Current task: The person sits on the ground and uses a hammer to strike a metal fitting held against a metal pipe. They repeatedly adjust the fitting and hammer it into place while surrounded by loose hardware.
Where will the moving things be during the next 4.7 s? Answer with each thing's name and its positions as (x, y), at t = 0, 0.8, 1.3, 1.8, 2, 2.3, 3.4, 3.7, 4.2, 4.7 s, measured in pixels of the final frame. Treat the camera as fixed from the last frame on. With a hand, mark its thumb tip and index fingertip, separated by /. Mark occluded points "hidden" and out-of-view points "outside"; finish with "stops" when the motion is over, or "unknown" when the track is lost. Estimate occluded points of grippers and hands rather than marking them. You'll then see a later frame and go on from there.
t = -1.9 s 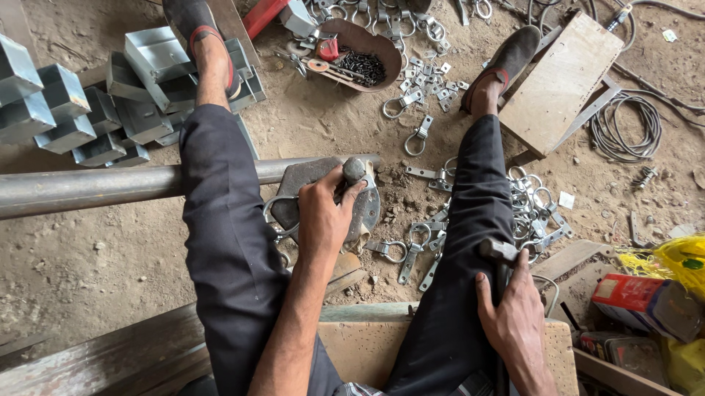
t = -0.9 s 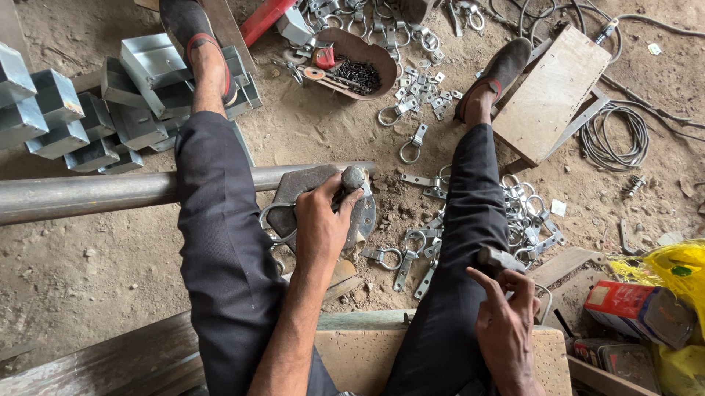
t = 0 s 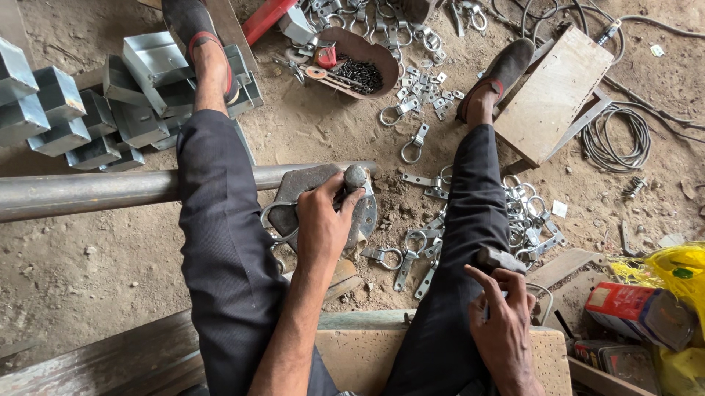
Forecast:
dark steel punch: (352, 180) (354, 181) (353, 181) (344, 178) (336, 180) (342, 179) (339, 192) (339, 192) (346, 192) (346, 183)
metal strap fitting with ring: (307, 216) (308, 215) (307, 216) (308, 214) (309, 214) (309, 213) (321, 210) (320, 210) (322, 212) (318, 208)
right hand: (481, 302)/(473, 265) (484, 302)/(470, 269) (472, 292)/(483, 256) (471, 291)/(483, 256) (471, 291)/(483, 256) (471, 291)/(483, 255) (472, 288)/(483, 255) (473, 288)/(483, 255) (473, 287)/(507, 249) (473, 294)/(509, 261)

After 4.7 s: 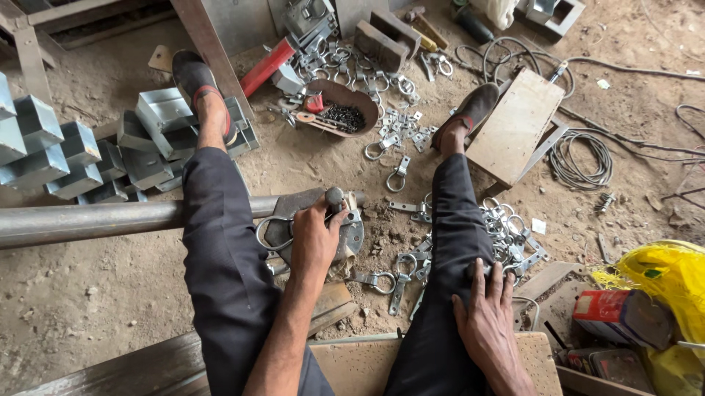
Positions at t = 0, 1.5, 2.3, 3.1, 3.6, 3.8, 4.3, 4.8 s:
small steel-headed hammer: (486, 274) (468, 266) (468, 266) (468, 259) stops
right hand: (456, 294)/(484, 259) (442, 290)/(462, 249) stops

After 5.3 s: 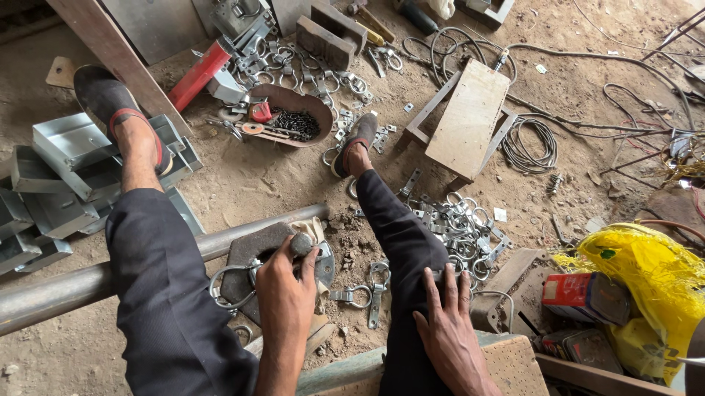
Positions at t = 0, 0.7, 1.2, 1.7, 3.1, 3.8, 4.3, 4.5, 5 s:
small steel-headed hammer: (442, 280) (438, 291) (434, 301) (434, 296) (438, 289) (429, 264) (447, 270) stops
dark steel punch: (301, 247) (309, 222) (296, 228) (292, 225) (279, 236) (258, 238) (255, 239) (252, 240) (270, 241)
metal strap fitting with ring: (257, 272) (279, 259) (256, 272) (254, 272) (258, 280) (267, 266) stops
left hand: (314, 248)/(305, 240) (326, 231)/(310, 226) (312, 239)/(292, 233) (306, 239)/(291, 239) (301, 238)/(285, 226) (280, 236)/(267, 232) (275, 235)/(258, 231) (274, 239)/(258, 234) (289, 246)/(276, 238)
right hand: (415, 314)/(429, 268) (411, 327)/(423, 291) (402, 332)/(414, 294) (405, 330)/(414, 291) (429, 320)/(423, 277) (416, 299)/(432, 258) (435, 304)/(457, 264) stops

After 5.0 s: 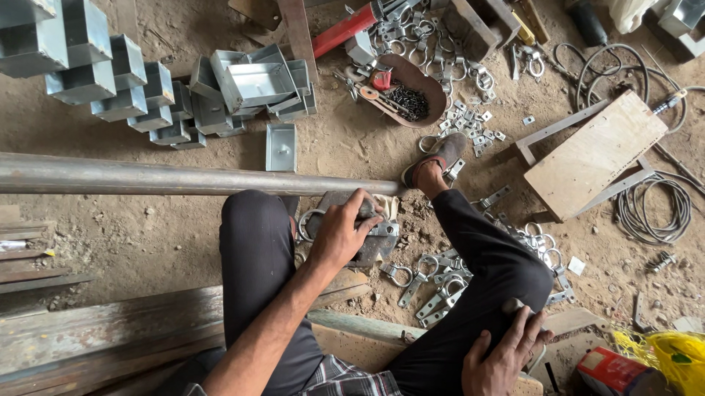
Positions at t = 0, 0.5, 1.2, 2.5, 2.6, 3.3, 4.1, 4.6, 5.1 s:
small steel-headed hammer: (514, 310) (518, 326) (523, 328) (522, 332) (522, 332) (553, 264) (508, 339) (508, 332) (506, 327)
dark steel punch: (366, 208) (369, 208) (371, 216) (380, 214) (378, 214) (388, 213) (357, 205) (362, 210) (364, 217)
left hand: (380, 218)/(372, 207) (382, 221)/(377, 208) (385, 229)/(379, 214) (385, 225)/(379, 211) (386, 224)/(381, 212) (392, 222)/(389, 210) (376, 213)/(375, 208) (378, 220)/(378, 215) (381, 226)/(381, 218)
right hand: (487, 334)/(530, 311) (486, 334)/(558, 344) (490, 333)/(564, 343) (497, 352)/(558, 342) (503, 356)/(557, 339) (492, 293)/(491, 283) (507, 352)/(493, 347) (504, 347)/(487, 353) (500, 343)/(482, 348)

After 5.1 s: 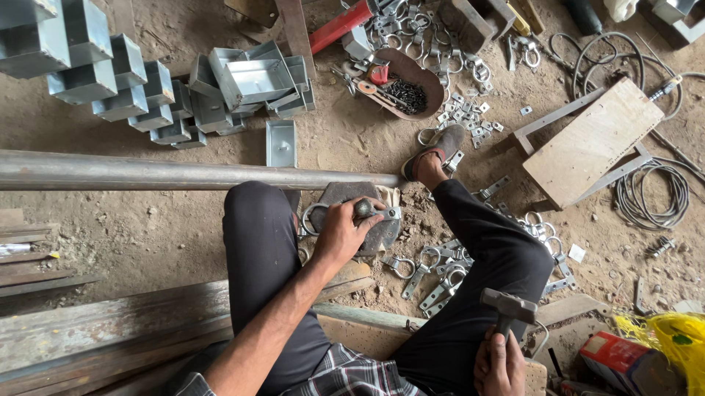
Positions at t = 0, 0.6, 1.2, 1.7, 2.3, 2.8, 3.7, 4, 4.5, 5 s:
small steel-headed hammer: (507, 315) (495, 308) (556, 301) (498, 313) (498, 317) (485, 306) (473, 253) (486, 316) (494, 312) (488, 309)
dark steel punch: (362, 210) (378, 209) (385, 213) (362, 200) (360, 198) (374, 198) (377, 194) (351, 194) (361, 207) (372, 205)
left hand: (380, 219)/(380, 211) (388, 217)/(377, 209) (388, 221)/(386, 205) (380, 205)/(377, 205) (378, 204)/(378, 199) (383, 205)/(375, 200) (385, 203)/(377, 205) (373, 197)/(374, 192) (378, 212)/(378, 206) (385, 213)/(381, 202)
right hand: (501, 331)/(483, 336) (491, 328)/(477, 336) (455, 292)/(465, 285) (491, 335)/(474, 337) (498, 335)/(477, 340) (486, 325)/(468, 334) (476, 280)/(459, 295) (489, 333)/(470, 341) (498, 332)/(474, 340) (491, 327)/(473, 340)

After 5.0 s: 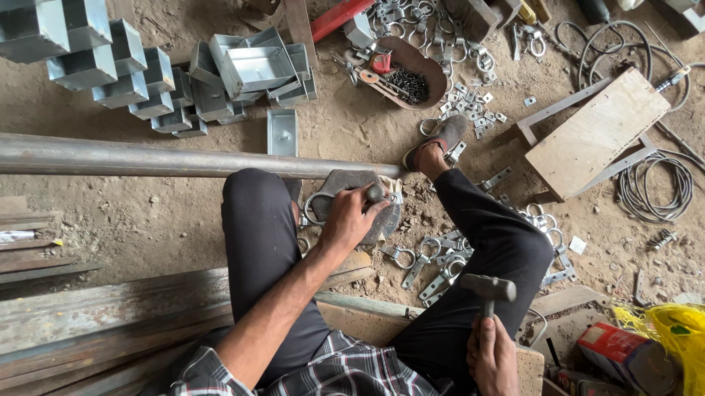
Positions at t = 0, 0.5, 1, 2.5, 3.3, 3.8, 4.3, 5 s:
small steel-headed hammer: (488, 298) (615, 286) (476, 283) (474, 299) (474, 296) (470, 294) (474, 294) (476, 298)
dark steel punch: (373, 195) (386, 192) (370, 186) (353, 335) (353, 335) (353, 335) (353, 335) (357, 330)
left hand: (387, 203)/(382, 192) (388, 202)/(386, 191) (384, 193)/(376, 188) (364, 278)/(357, 282) (354, 212)/(355, 192) (349, 206)/(355, 202) (348, 226)/(354, 221) (332, 320)/(340, 323)
right hand: (491, 316)/(472, 329) (476, 252)/(463, 251) (472, 313)/(452, 317) (477, 321)/(461, 329) (477, 313)/(462, 325) (475, 313)/(460, 327) (477, 313)/(462, 327) (479, 320)/(463, 331)

